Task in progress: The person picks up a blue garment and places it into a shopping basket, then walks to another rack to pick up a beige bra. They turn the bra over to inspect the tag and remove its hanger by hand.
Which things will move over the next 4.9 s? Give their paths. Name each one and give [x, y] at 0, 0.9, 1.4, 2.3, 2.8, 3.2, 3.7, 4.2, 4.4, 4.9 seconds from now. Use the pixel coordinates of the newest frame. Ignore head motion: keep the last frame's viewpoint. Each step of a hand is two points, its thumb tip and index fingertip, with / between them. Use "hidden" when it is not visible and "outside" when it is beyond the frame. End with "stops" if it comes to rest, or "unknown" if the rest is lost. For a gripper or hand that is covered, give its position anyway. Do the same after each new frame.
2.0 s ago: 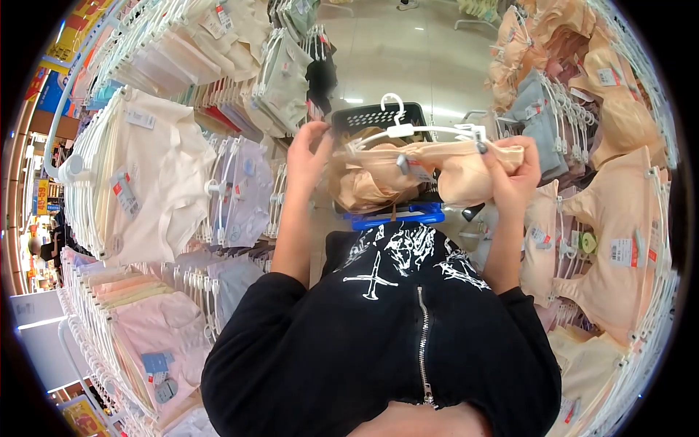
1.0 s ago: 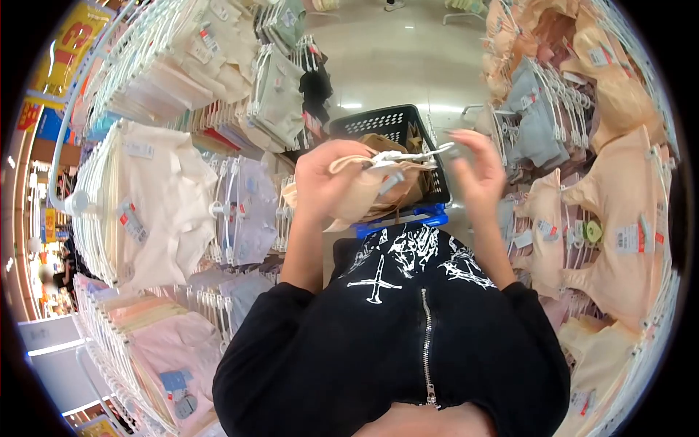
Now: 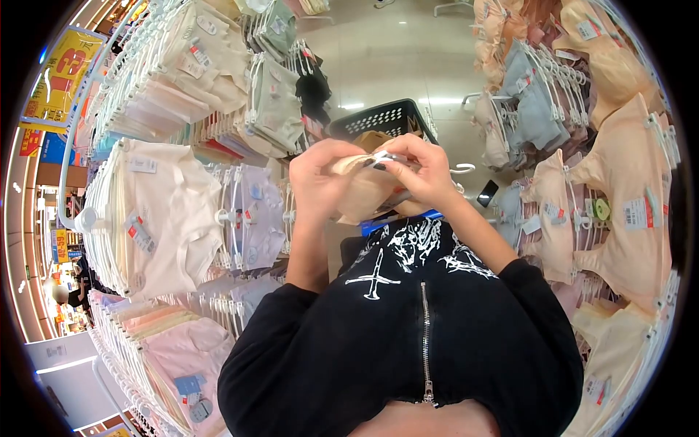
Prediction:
beige bra on white clip hanger: [374, 190] [398, 192] [402, 189] [398, 193] [398, 188] [411, 188] [403, 189] [397, 180] stops
left hand: [359, 163]/[357, 152] [362, 178]/[363, 166] [380, 206]/[377, 197] [386, 216]/[387, 212] [393, 207]/[395, 202] [406, 186]/[411, 178] [388, 181]/[390, 176] [378, 158]/[379, 154] [381, 154]/[382, 147] [387, 155]/[385, 145]
right hand: [386, 164]/[382, 153] [390, 173]/[387, 164] [386, 163]/[389, 158] [390, 169]/[391, 162] [392, 169]/[393, 162] [401, 153]/[405, 148] [406, 149]/[413, 143] [405, 151]/[407, 145] [409, 150]/[409, 145] [411, 143]/[410, 142]

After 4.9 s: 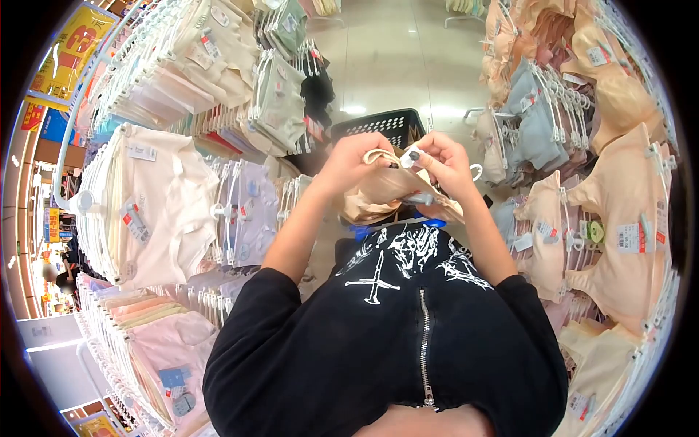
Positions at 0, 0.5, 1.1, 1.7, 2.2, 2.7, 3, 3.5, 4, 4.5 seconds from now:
beige bra on white clip hanger: [393, 188] [390, 186] [379, 184] [340, 190] [348, 204] [373, 330] [437, 386] [445, 411] [428, 412] [488, 393]
left hand: [390, 164]/[388, 154] [395, 149]/[389, 144] [377, 147]/[378, 138] [336, 155]/[340, 144] [351, 174]/[363, 164] [390, 307]/[409, 301] [454, 373]/[465, 367] [459, 407]/[468, 400] [450, 410]/[456, 405] [505, 319]/[512, 312]
right hand: [414, 154]/[414, 153] [416, 144]/[416, 144] [401, 139]/[402, 140] [358, 150]/[360, 147] [386, 178]/[389, 171] [424, 314]/[432, 300] [470, 370]/[476, 362] [466, 404]/[479, 400] [448, 408]/[472, 402] outside/[494, 426]

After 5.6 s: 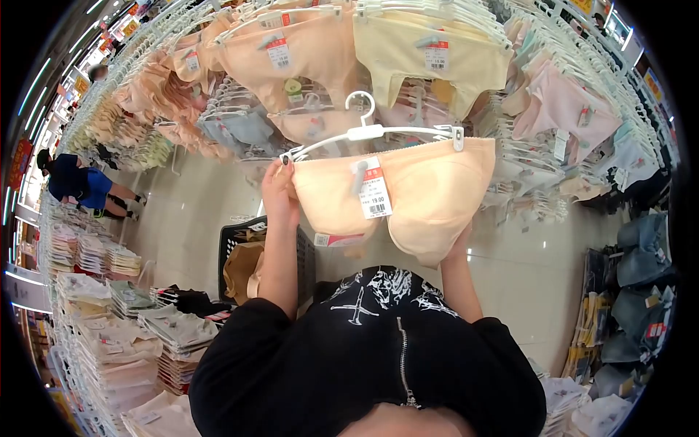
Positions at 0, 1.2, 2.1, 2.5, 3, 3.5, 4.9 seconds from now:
beige bra on white clip hanger: [391, 194] [407, 207] [404, 208] [413, 212] [411, 206] [405, 199] [377, 252]
left hand: [289, 163]/[288, 160] [321, 168]/[318, 163] [312, 171]/[308, 166] [327, 177]/[326, 172] [327, 181]/[324, 177] [322, 180]/[319, 176] [292, 246]/[289, 245]
right hand: [466, 198]/[444, 184] [458, 185]/[436, 170] [456, 183]/[436, 169] [457, 187]/[437, 173] [457, 193]/[438, 180] [452, 189]/[432, 177] [434, 215]/[425, 209]

